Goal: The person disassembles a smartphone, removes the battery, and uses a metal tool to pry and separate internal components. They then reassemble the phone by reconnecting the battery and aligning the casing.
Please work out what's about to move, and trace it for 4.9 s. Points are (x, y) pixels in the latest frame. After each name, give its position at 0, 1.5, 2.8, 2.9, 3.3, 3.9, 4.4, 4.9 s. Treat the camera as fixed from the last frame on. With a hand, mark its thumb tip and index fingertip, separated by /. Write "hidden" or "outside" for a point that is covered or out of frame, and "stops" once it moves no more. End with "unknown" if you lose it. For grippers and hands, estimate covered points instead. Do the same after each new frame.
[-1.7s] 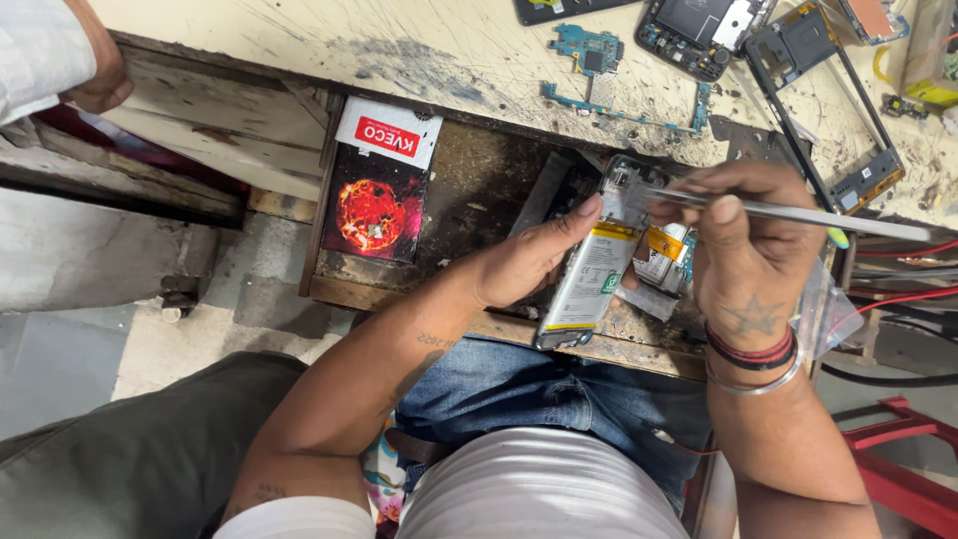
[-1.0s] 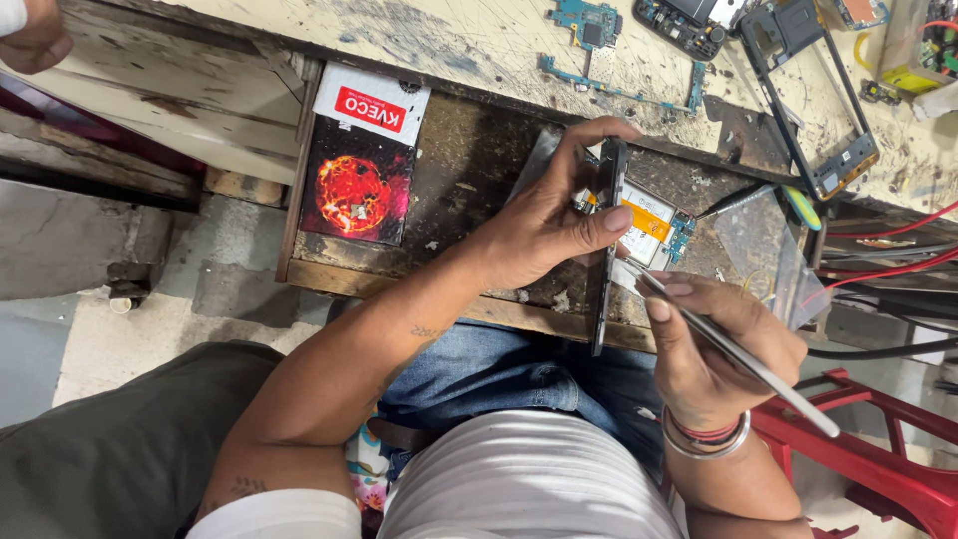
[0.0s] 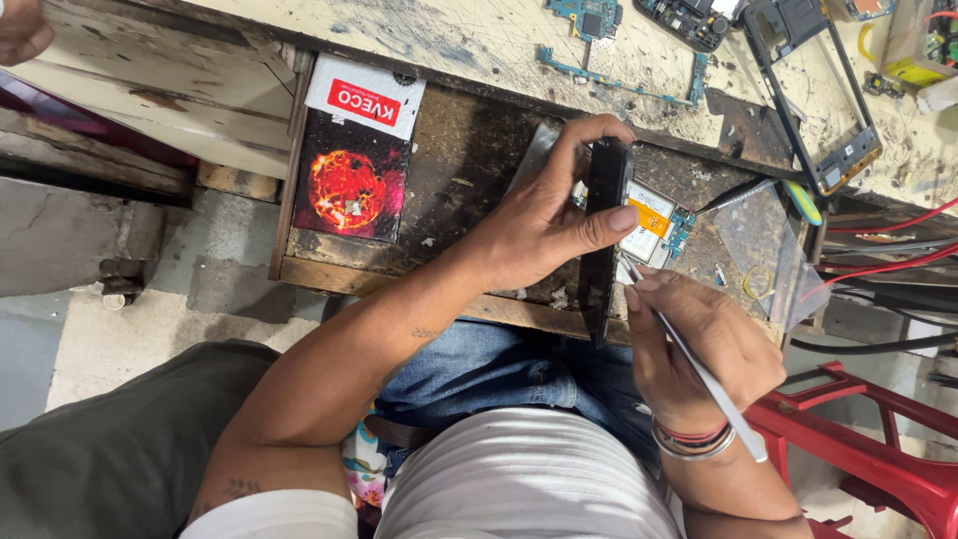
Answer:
opened smartphone with exposed battery: (603, 243) (603, 240) (600, 242) (600, 242) (603, 245) (576, 240) (575, 225) (593, 241)
long metal tweezers: (692, 356) (699, 349) (741, 317) (742, 312) (738, 280) (718, 267) (727, 276) (709, 297)
left hand: (631, 224)/(617, 141) (633, 217)/(616, 139) (626, 204)/(617, 128) (626, 201)/(616, 130) (616, 197)/(619, 133) (578, 179)/(586, 126) (575, 173)/(582, 118) (596, 190)/(594, 119)
right hand: (637, 282)/(657, 283) (640, 274)/(666, 282) (674, 285)/(690, 281) (679, 286)/(691, 279) (682, 270)/(693, 248) (669, 257)/(659, 243) (663, 280)/(645, 271) (640, 287)/(661, 275)

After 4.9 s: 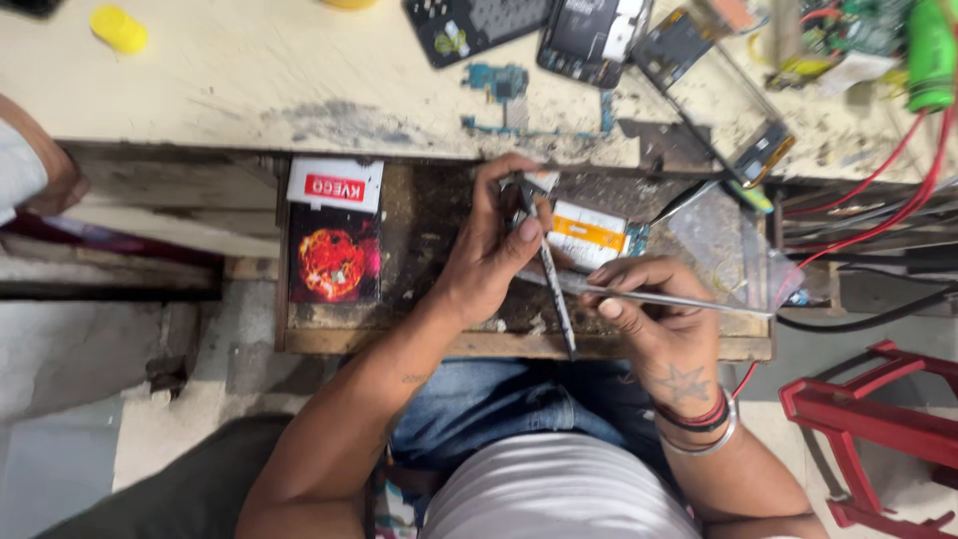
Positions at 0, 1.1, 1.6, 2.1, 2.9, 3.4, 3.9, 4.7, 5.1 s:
opened smartphone with exposed battery: (549, 269) (534, 254) (528, 255) (547, 256) (544, 255) (545, 255) (546, 256) (543, 255) (531, 251)
long metal tweezers: (669, 301) (662, 282) (638, 299) (669, 308) (662, 311) (657, 315) (657, 315) (688, 322) (744, 282)
left hand: (537, 226)/(529, 165) (514, 206)/(519, 156) (511, 211)/(509, 158) (542, 220)/(523, 161) (541, 230)/(520, 172) (545, 230)/(519, 173) (546, 233)/(522, 173) (537, 229)/(518, 170) (518, 220)/(501, 163)
right hand: (605, 303)/(623, 288) (594, 293)/(615, 279) (582, 297)/(587, 291) (595, 293)/(609, 289) (588, 290)/(597, 285) (586, 289)/(594, 284) (585, 293)/(594, 285) (619, 300)/(626, 292) (713, 313)/(731, 313)

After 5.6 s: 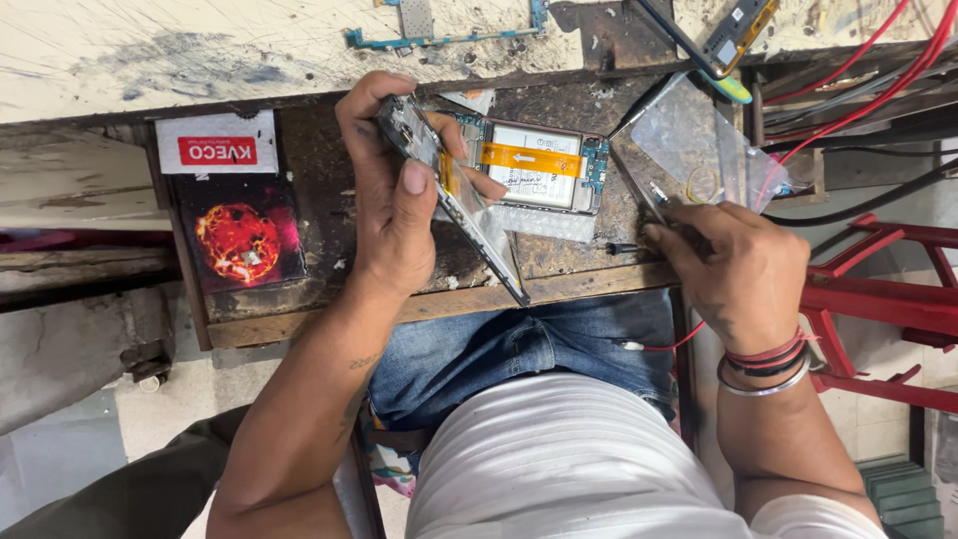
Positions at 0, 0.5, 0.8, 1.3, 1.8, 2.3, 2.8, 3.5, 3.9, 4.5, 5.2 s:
long metal tweezers: (644, 202) (648, 208) (621, 216) stops
tiny silver phone button piece: (659, 193) (659, 193) (659, 193) (654, 186) (703, 172) hidden hidden hidden hidden (484, 215) (475, 224)
left hand: (421, 177)/(403, 95) (418, 171)/(401, 94) (412, 172)/(400, 92) (414, 171)/(402, 95) (423, 162)/(408, 85) (413, 155)/(406, 75) (421, 156)/(412, 76) (423, 157)/(414, 75) (433, 156)/(412, 75) (440, 166)/(406, 88) (440, 172)/(403, 80)
right hand: (655, 229)/(677, 213) (676, 215)/(692, 196) (734, 172)/(749, 160) (662, 200)/(679, 185) (707, 167)/(727, 158) outside outside outside (606, 153)/(622, 152) (514, 219)/(520, 210) (504, 230)/(505, 212)

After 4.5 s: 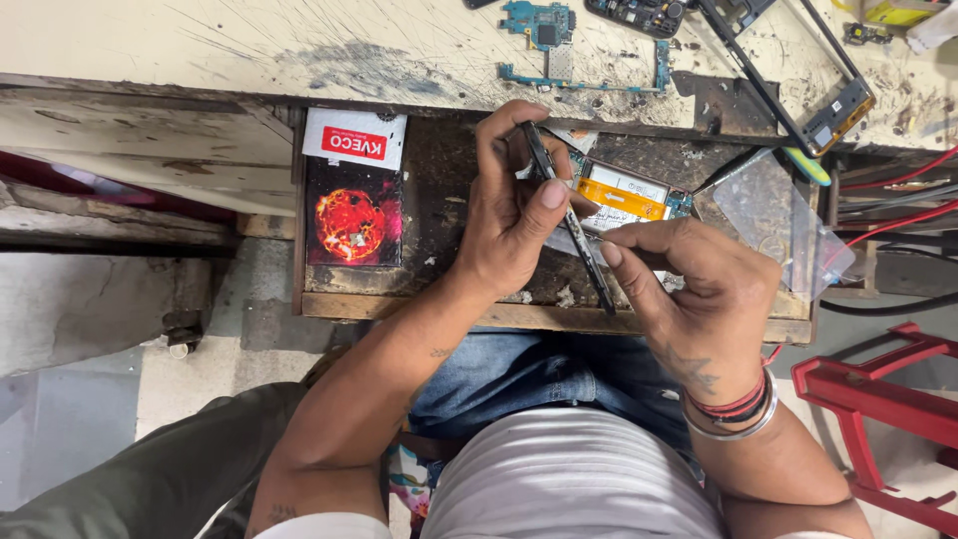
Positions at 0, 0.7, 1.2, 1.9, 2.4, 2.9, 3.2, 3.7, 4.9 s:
left hand: (562, 186)/(538, 117) (559, 191)/(536, 111) (567, 193)/(538, 112) (582, 198)/(544, 118) (588, 207)/(544, 128) (591, 205)/(547, 127) (594, 206)/(550, 130) (597, 213)/(556, 131) (591, 214)/(546, 127)
right hand: (610, 245)/(620, 238) (602, 253)/(609, 236) (603, 254)/(610, 237) (612, 255)/(621, 239) (621, 252)/(614, 242) (627, 263)/(626, 241) (622, 269)/(621, 250) (627, 260)/(631, 242) (617, 272)/(621, 253)

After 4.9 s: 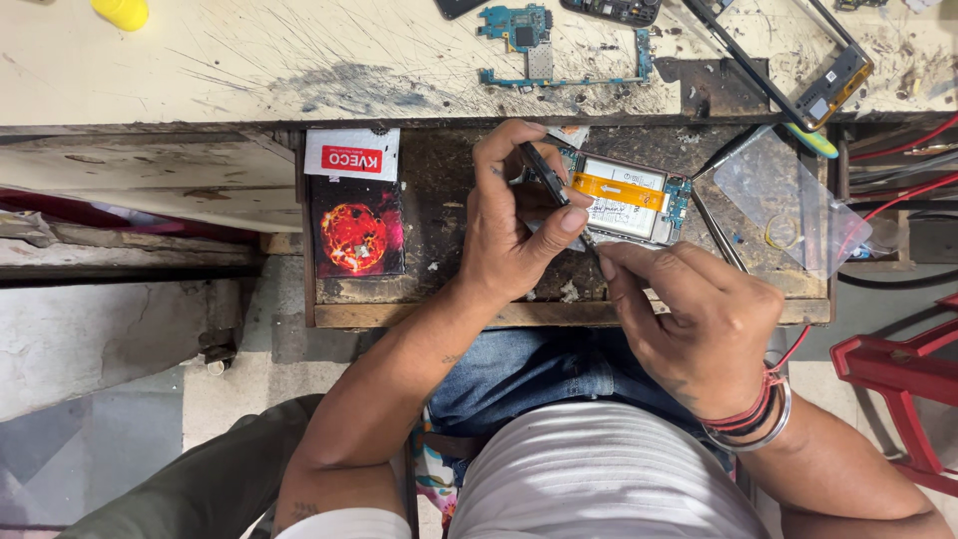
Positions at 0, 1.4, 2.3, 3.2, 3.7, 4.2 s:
left hand: (582, 210)/(532, 128) (591, 237)/(532, 147) stops
right hand: (613, 265)/(614, 246) (614, 287)/(608, 260) (599, 285)/(602, 257) (617, 279)/(626, 263) (618, 273)/(626, 258) (619, 276)/(622, 266)

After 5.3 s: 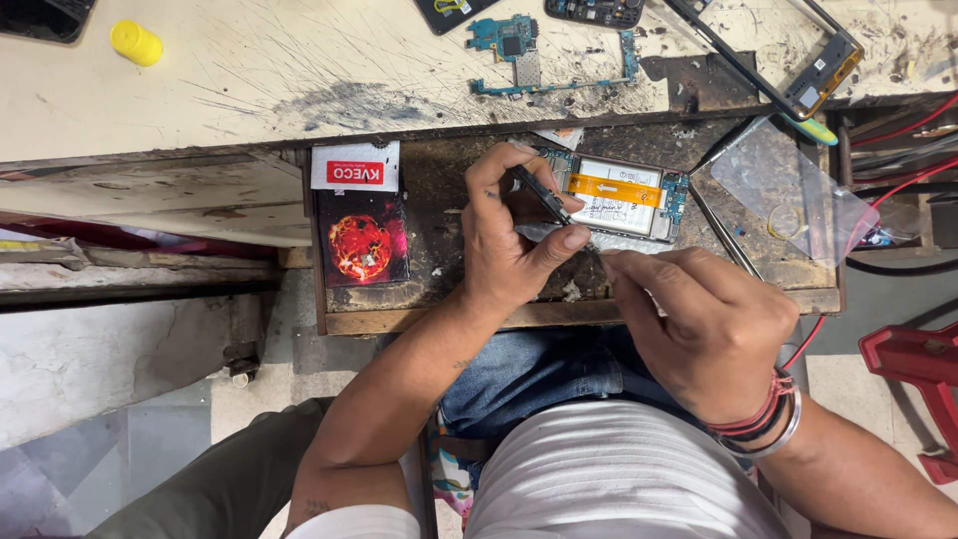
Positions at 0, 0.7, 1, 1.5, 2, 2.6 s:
right hand: (616, 271)/(621, 255) (615, 263)/(622, 246) (613, 260)/(622, 244) (612, 250)/(625, 242) (606, 250)/(614, 237) (618, 244)/(609, 226)

